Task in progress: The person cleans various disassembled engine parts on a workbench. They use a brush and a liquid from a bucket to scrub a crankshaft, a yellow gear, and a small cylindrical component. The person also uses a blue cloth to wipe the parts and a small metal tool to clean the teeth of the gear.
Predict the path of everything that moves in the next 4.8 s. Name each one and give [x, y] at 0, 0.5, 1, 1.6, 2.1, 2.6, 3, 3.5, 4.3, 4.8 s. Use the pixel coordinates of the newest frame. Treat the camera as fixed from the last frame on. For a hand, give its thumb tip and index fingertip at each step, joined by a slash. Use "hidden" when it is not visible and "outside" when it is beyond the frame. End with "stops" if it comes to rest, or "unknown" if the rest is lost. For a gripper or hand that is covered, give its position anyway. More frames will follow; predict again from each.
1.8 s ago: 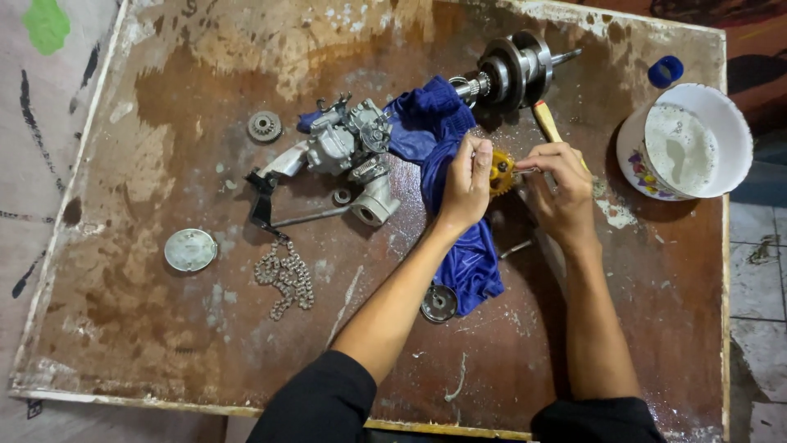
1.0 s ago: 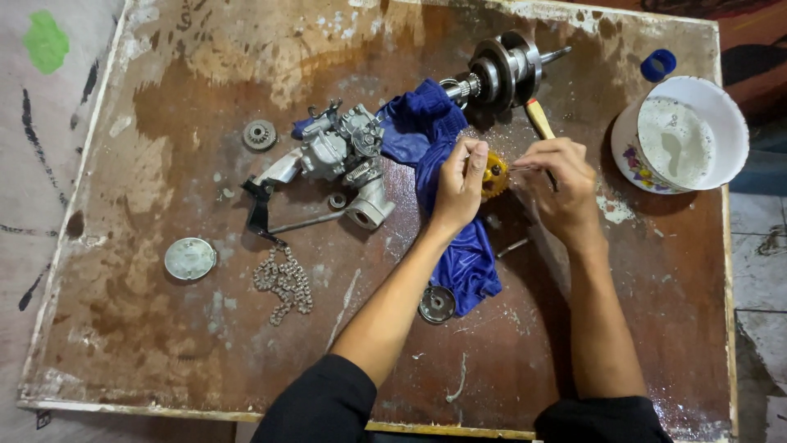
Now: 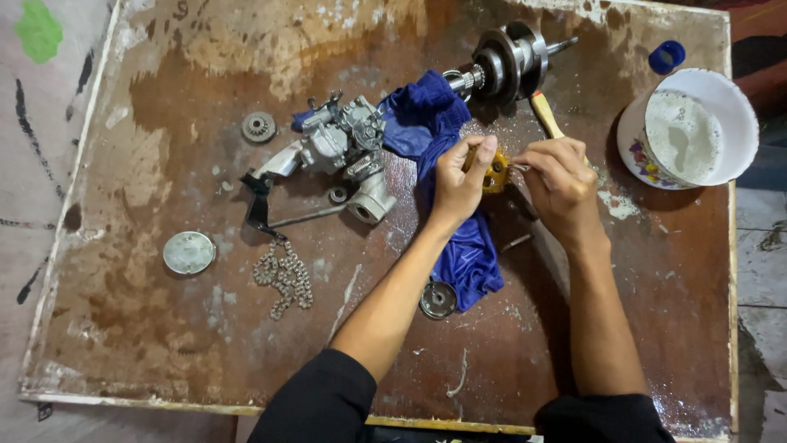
yellow gear: [493, 171] [494, 169] [494, 173] [494, 172] [502, 148] [478, 141] [485, 156] [473, 158] [474, 170] [471, 174]
small thin metal tool: [519, 166] [521, 166] [527, 161] [518, 167] [535, 160] [597, 144] [651, 130] stops
paintbrush with red-tipped handle: [552, 127] [552, 127] [552, 127] [552, 127] [552, 127] [552, 127] [582, 149] [624, 163] [661, 117] [592, 115]
left hand: [491, 145]/[498, 155] [492, 144]/[498, 154] [494, 144]/[499, 151] [484, 141]/[484, 156] [504, 152]/[496, 132] [480, 135]/[489, 128] [468, 133]/[488, 129] [455, 139]/[489, 118] [445, 138]/[479, 164] [457, 137]/[472, 165]
right hand: [522, 165]/[521, 159] [522, 167]/[521, 158] [530, 162]/[532, 155] [523, 172]/[523, 159] [531, 161]/[539, 150] [700, 138]/[716, 105] [547, 169]/[573, 140] [612, 145]/[611, 146] [552, 127]/[556, 123] [511, 127]/[511, 130]

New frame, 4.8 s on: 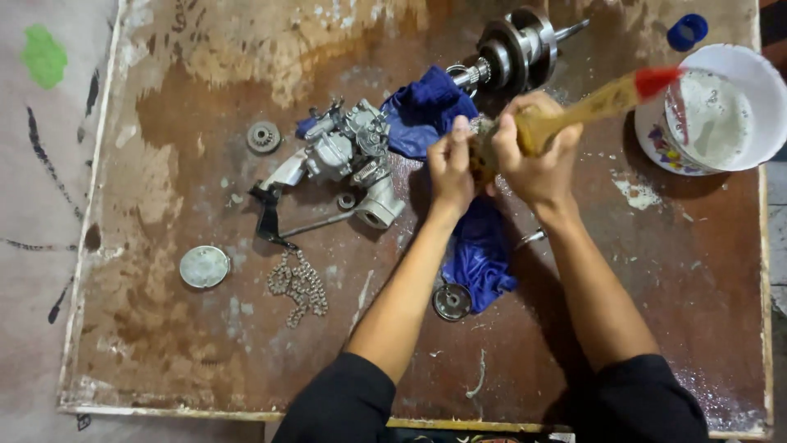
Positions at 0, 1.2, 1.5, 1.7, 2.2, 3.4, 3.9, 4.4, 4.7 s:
yellow gear: [480, 162] hidden hidden [469, 144] hidden [456, 112] [482, 106] [470, 131] [453, 141]
paintbrush with red-tipped handle: [566, 119] [447, 115] [462, 89] [492, 57] [490, 99] [523, 169] [600, 159] [604, 141] [547, 158]
left hand: [462, 125]/[480, 152] [424, 119]/[462, 131] [428, 118]/[462, 130] [436, 111]/[466, 129] [449, 111]/[473, 140] [451, 113]/[455, 97] [476, 118]/[472, 108] [447, 116]/[473, 101] [431, 99]/[481, 106]
right hand: [515, 113]/[516, 116] [482, 98]/[483, 104] [473, 83]/[472, 86] [496, 65]/[496, 77] [479, 93]/[486, 96] [500, 84]/[499, 77] [552, 76]/[550, 70] [558, 70]/[550, 74] [527, 94]/[517, 99]

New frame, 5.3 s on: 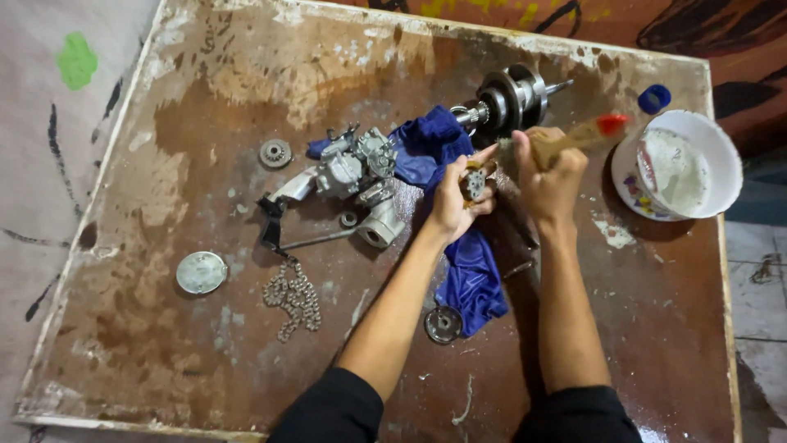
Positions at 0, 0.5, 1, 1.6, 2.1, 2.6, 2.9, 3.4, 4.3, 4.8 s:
yellow gear: [475, 185] [459, 175] [452, 171] [448, 175] [457, 177] [457, 176] [450, 174] [465, 171] stops
paintbrush with red-tipped handle: [559, 143] [551, 155] [511, 179] [493, 191] [507, 188] [551, 109] [490, 154] [546, 161] [606, 156] [593, 151]
blue cloth: [461, 246] [461, 246] [461, 246] [461, 246] [461, 246] [461, 246] [461, 246] [461, 246] [453, 231] [461, 238]
left hand: [459, 159]/[494, 153] [438, 150]/[479, 140] [428, 155]/[465, 156] [435, 163]/[459, 156] [435, 162]/[459, 166] [438, 157]/[466, 160] [431, 156]/[457, 153] [443, 147]/[474, 150] [469, 152]/[425, 134] [461, 131]/[432, 123]
right hand: [515, 138]/[520, 142] [488, 150]/[492, 154] [463, 174]/[467, 173] [460, 175]/[465, 179] [477, 165]/[477, 178] [505, 103]/[505, 115] [444, 157]/[455, 158] [506, 143]/[501, 146] [586, 148]/[568, 149] [573, 144]/[555, 148]

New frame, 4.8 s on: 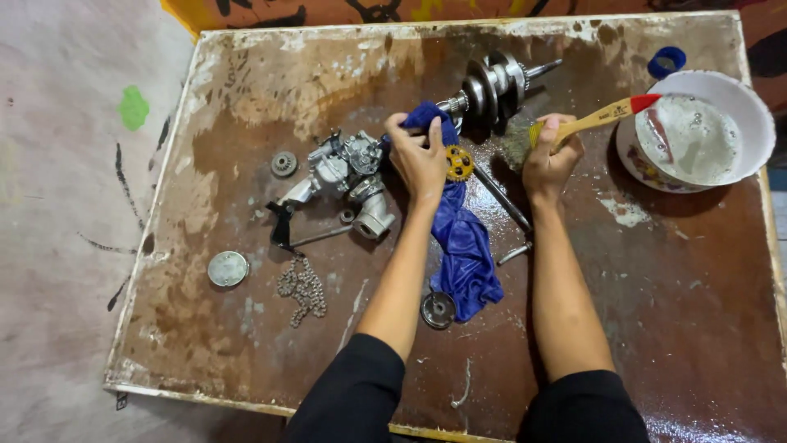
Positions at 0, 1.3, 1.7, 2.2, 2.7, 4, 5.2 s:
yellow gear: [456, 162] hidden [549, 182] [584, 178] [597, 196] [603, 149] [503, 180]
paintbrush with red-tipped handle: [575, 126] [486, 162] [570, 157] [626, 151] [643, 170] [643, 129] [712, 110]
blue cloth: [455, 224] [462, 232] [466, 245] [449, 222] [468, 267] [618, 250] [618, 250]
left hand: [434, 120]/[407, 116] [456, 227]/[447, 213] [454, 216]/[442, 176] [472, 198]/[454, 173] [445, 298]/[469, 247] [507, 253]/[506, 239] [308, 166]/[290, 147]
right hand: [551, 121]/[539, 128] [486, 189]/[486, 174] [556, 184]/[558, 175] [598, 178]/[607, 169] [614, 193]/[623, 177] [620, 140]/[614, 131] [699, 99]/[691, 88]

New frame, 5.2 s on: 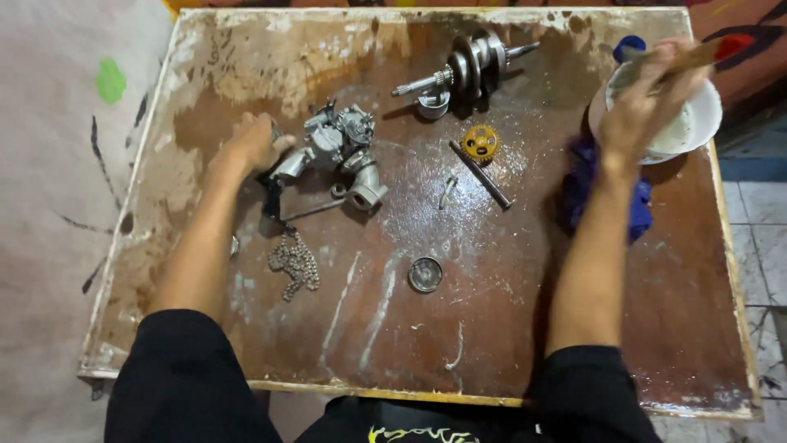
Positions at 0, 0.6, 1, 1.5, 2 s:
paintbrush with red-tipped handle: [679, 64] [673, 84] stops
small grey metal gear: hidden hidden [260, 148] [265, 154] [242, 197]
left hand: [289, 140]/[268, 121] [283, 152]/[268, 131] [266, 155]/[257, 131] [276, 166]/[251, 149] [256, 215]/[245, 179]
right hand: [667, 54]/[659, 44] [659, 91]/[665, 96] [665, 101]/[668, 104] [663, 102]/[666, 100] [670, 100]/[667, 102]

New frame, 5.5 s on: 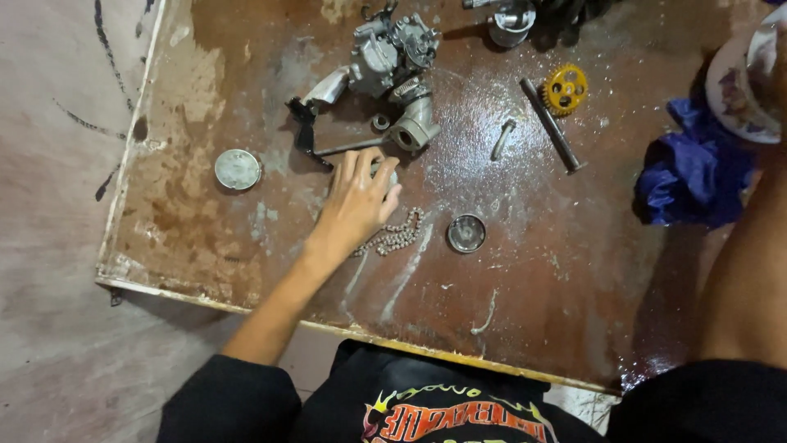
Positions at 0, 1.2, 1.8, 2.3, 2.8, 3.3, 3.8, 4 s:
small grey metal gear: [386, 176] hidden [390, 168] [405, 168] [417, 167] [454, 110] [484, 119] [485, 117]
dark round metal cap: [466, 233] [441, 165] hidden hidden hidden hidden [458, 207] [458, 207]
left hand: [398, 192]/[384, 158] [393, 156]/[363, 160] [376, 163]/[380, 155] [378, 157]/[381, 151] [392, 153]/[412, 155] [440, 101]/[461, 92] [473, 89]/[497, 87] [471, 93]/[487, 89]
right hand: [773, 37]/[780, 34] [418, 185]/[424, 146] [407, 182]/[410, 160] [398, 210]/[412, 177] [427, 177]/[442, 168] [450, 118]/[442, 95] outside outside

